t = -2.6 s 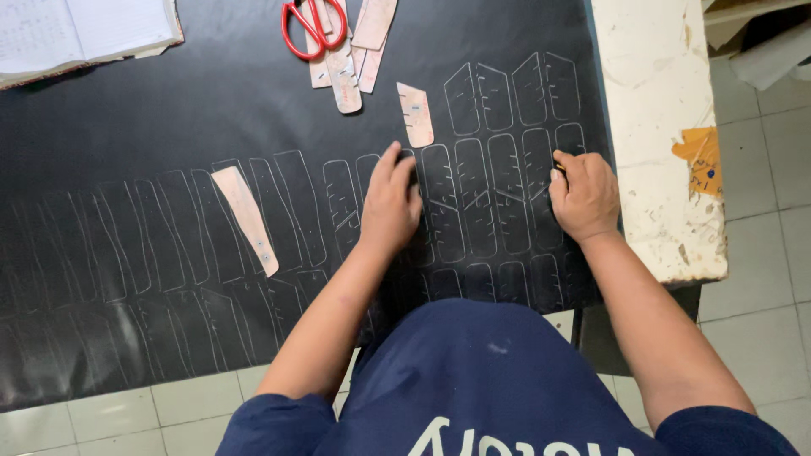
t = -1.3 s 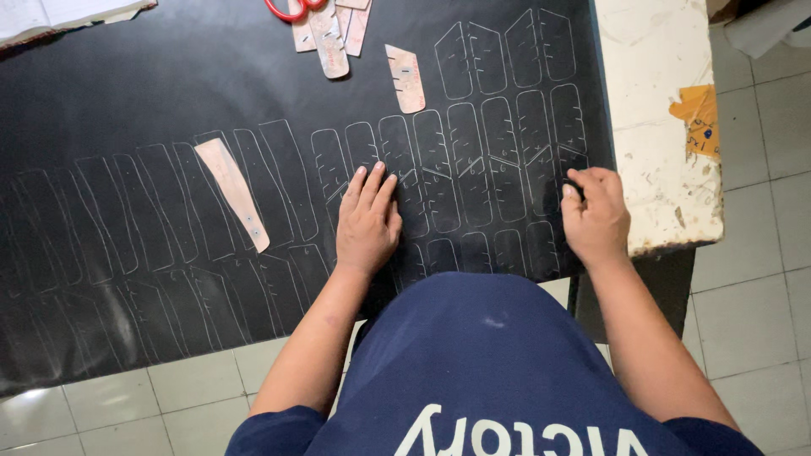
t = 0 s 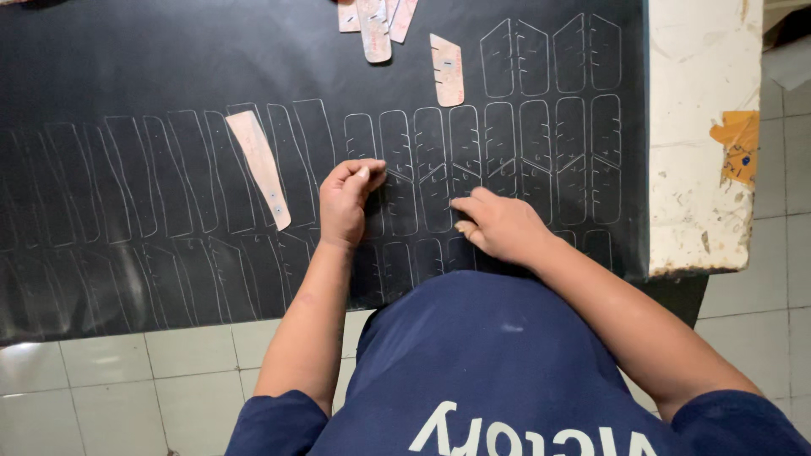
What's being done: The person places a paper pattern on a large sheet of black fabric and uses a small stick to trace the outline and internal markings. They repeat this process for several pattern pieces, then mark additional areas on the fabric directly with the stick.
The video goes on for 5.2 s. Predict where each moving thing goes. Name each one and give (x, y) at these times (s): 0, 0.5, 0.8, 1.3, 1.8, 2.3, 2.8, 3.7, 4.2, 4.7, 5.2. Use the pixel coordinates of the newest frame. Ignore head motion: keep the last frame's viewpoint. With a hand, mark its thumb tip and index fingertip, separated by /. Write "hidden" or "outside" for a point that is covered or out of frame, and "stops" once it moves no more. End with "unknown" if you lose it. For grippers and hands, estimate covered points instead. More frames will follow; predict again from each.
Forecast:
short notched paper pattern: (447, 71) (447, 71) (447, 71) (447, 71) (447, 71) (530, 105) (538, 99) outside stops
thin yellow marking stick: (464, 229) (425, 242) (432, 189) (517, 181) (559, 130) hidden hidden (645, 7) (643, 8) outside outside
left hand: (364, 170)/(375, 164) (338, 161)/(347, 181) (343, 163)/(350, 179) (348, 161)/(355, 179) (435, 131)/(427, 109) (501, 116)/(524, 101) (525, 92)/(539, 72) (587, 6)/outside (588, 7)/outside (589, 7)/outside (581, 22)/(590, 15)
right hand: (460, 228)/(455, 205) (420, 247)/(406, 216) (429, 194)/(424, 150) (503, 184)/(512, 150) (546, 133)/(558, 106) (532, 117)/(536, 78) (532, 124)/(541, 112) (618, 11)/(613, 1) (622, 11)/outside (613, 18)/outside (612, 20)/(611, 1)

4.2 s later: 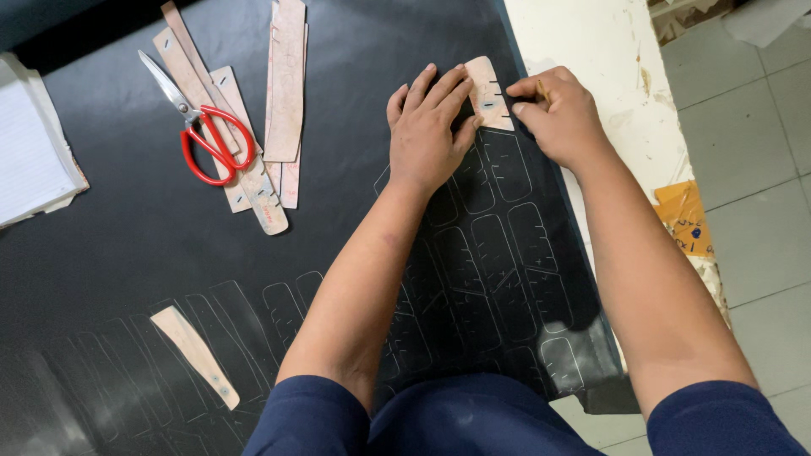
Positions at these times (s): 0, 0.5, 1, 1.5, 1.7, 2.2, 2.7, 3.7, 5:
thin yellow marking stick: (537, 99) (521, 97) (504, 95) (486, 93) (484, 94) (477, 41) (517, 62) (530, 106) (514, 92)
left hand: (476, 119)/(469, 80) (477, 120)/(466, 81) (477, 129)/(485, 118) (508, 151)/(489, 120) (508, 153)/(493, 124) (503, 143)/(494, 110) (501, 143)/(496, 111) (468, 120)/(490, 111) (470, 120)/(476, 115)
right hand: (516, 107)/(512, 92) (509, 115)/(502, 93) (510, 115)/(504, 95) (483, 88)/(491, 99) (475, 94)/(482, 106) (466, 42)/(472, 41) (514, 60)/(515, 62) (528, 103)/(524, 99) (509, 90)/(509, 89)

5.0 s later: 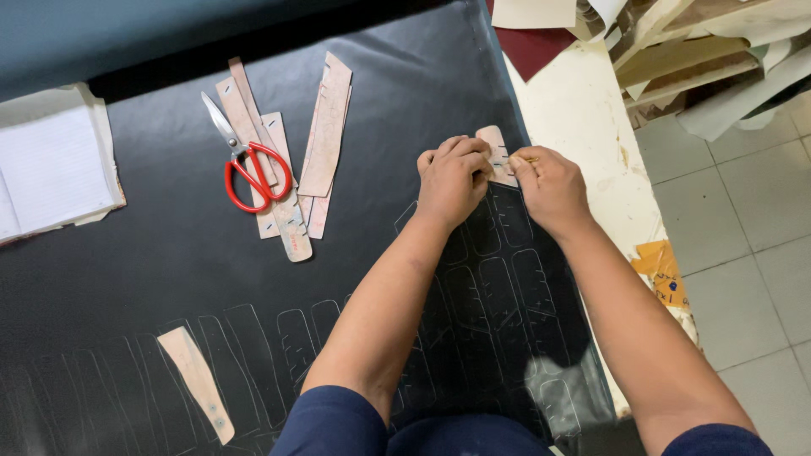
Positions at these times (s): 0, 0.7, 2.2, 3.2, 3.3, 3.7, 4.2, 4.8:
short notched paper pattern: (497, 156) (468, 158) (463, 165) stops
thin yellow marking stick: (520, 160) (516, 161) (497, 180) (468, 186) (467, 186) (470, 181) (469, 170) (462, 146)
left hand: (480, 179)/(486, 175) (448, 164)/(446, 142) (457, 191)/(447, 155) (489, 225)/(484, 211) (489, 227)/(486, 224) (489, 226)/(482, 204) (491, 229)/(488, 224) (485, 212)/(478, 194)
right hand: (516, 158)/(516, 157) (504, 171)/(495, 161) (491, 192)/(478, 166) (462, 178)/(463, 179) (462, 180)/(464, 179) (464, 175)/(467, 175) (460, 169)/(463, 171) (456, 139)/(461, 140)

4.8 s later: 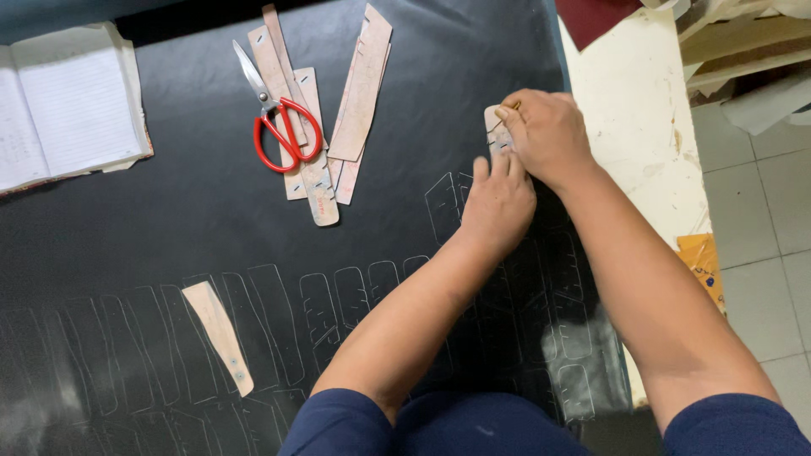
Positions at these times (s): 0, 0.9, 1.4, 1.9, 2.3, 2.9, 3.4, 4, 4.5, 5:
short notched paper pattern: (499, 136) (504, 133) (503, 135) (504, 135) (500, 133) (499, 130) (469, 138) stops
thin yellow marking stick: (506, 115) (528, 106) (522, 163) (515, 142) (512, 144) (509, 147) (507, 149) (512, 149) (511, 156) (510, 157)
left hand: (520, 189)/(515, 169) (495, 165)/(510, 162) (493, 160)/(495, 139) (494, 163)/(492, 139) (472, 170)/(486, 133) (440, 193)/(447, 163) (450, 177)/(455, 146) stops
right hand: (500, 107)/(505, 109) (526, 97)/(531, 97) (525, 157)/(525, 158) (526, 137)/(522, 134) (500, 153)/(534, 125) (483, 152)/(522, 132) (491, 157)/(485, 134) (494, 163)/(487, 133) (490, 171)/(485, 141) (489, 172)/(485, 142)

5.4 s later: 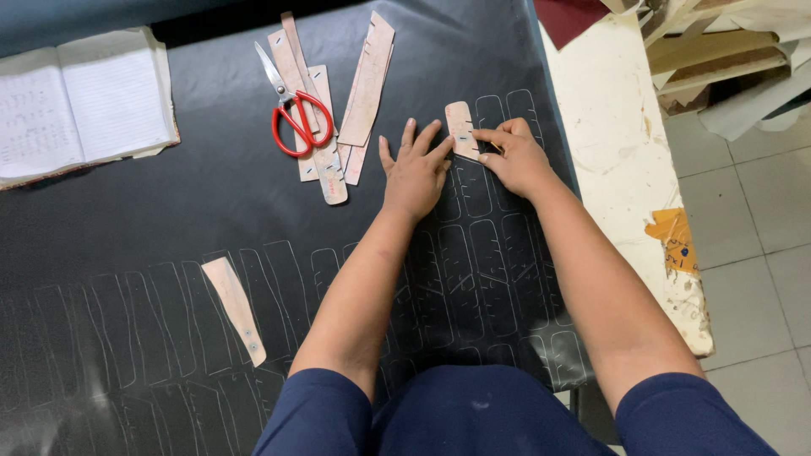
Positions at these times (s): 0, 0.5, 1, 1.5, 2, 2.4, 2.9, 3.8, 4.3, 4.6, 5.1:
thin yellow marking stick: (497, 147) (481, 140) (462, 132) (454, 104) (477, 95) (480, 111) (485, 130) (478, 158) (480, 106) (476, 105) (494, 114)
left hand: (446, 165)/(453, 139) (480, 172)/(465, 148) (484, 171)/(459, 144) (474, 173)/(469, 154) (470, 171)/(469, 155) (458, 166)/(465, 159) (446, 171)/(466, 154) (439, 166)/(466, 153) (437, 165)/(464, 153) (438, 162)/(462, 152) (443, 172)/(465, 155)
right hand: (482, 159)/(475, 134) (480, 113)/(474, 108) (455, 128)/(459, 140) (447, 98)/(450, 99) (472, 88)/(476, 89) (477, 108)/(476, 110) (489, 128)/(484, 125) (482, 154)/(480, 150) (490, 101)/(483, 98) (484, 104)/(481, 101) (488, 122)/(484, 130)

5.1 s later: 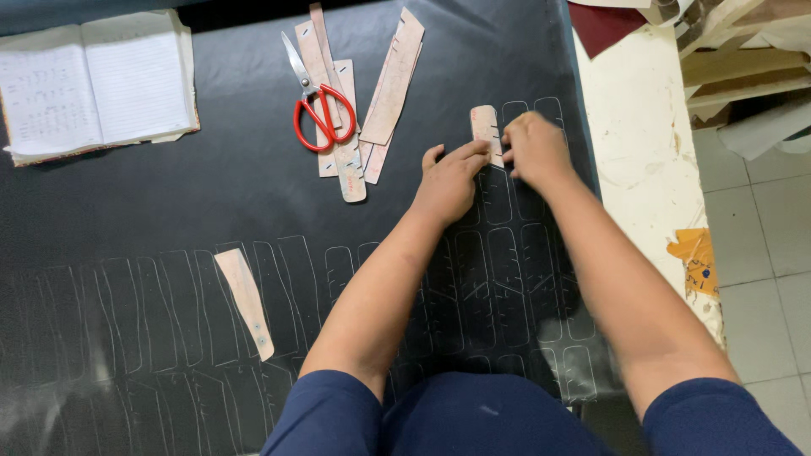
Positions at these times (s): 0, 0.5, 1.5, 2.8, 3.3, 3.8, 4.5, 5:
short notched paper pattern: (487, 134) (461, 138) (453, 140) stops
thin yellow marking stick: (521, 119) (498, 144) (489, 157) (452, 157) (453, 158) (453, 145) (453, 122) (451, 97)
left hand: (464, 175)/(488, 159) (442, 173)/(440, 144) (447, 169)/(441, 146) (480, 188)/(464, 168) (480, 195)/(480, 196) (482, 189)/(464, 165) (466, 176)/(466, 172) (447, 168)/(459, 164)
right hand: (514, 128)/(509, 135) (489, 153)/(484, 140) (483, 168)/(470, 147) (449, 148)/(455, 154) (446, 154)/(450, 152) (447, 142)/(450, 145) (446, 114)/(454, 117) (441, 97)/(449, 97)

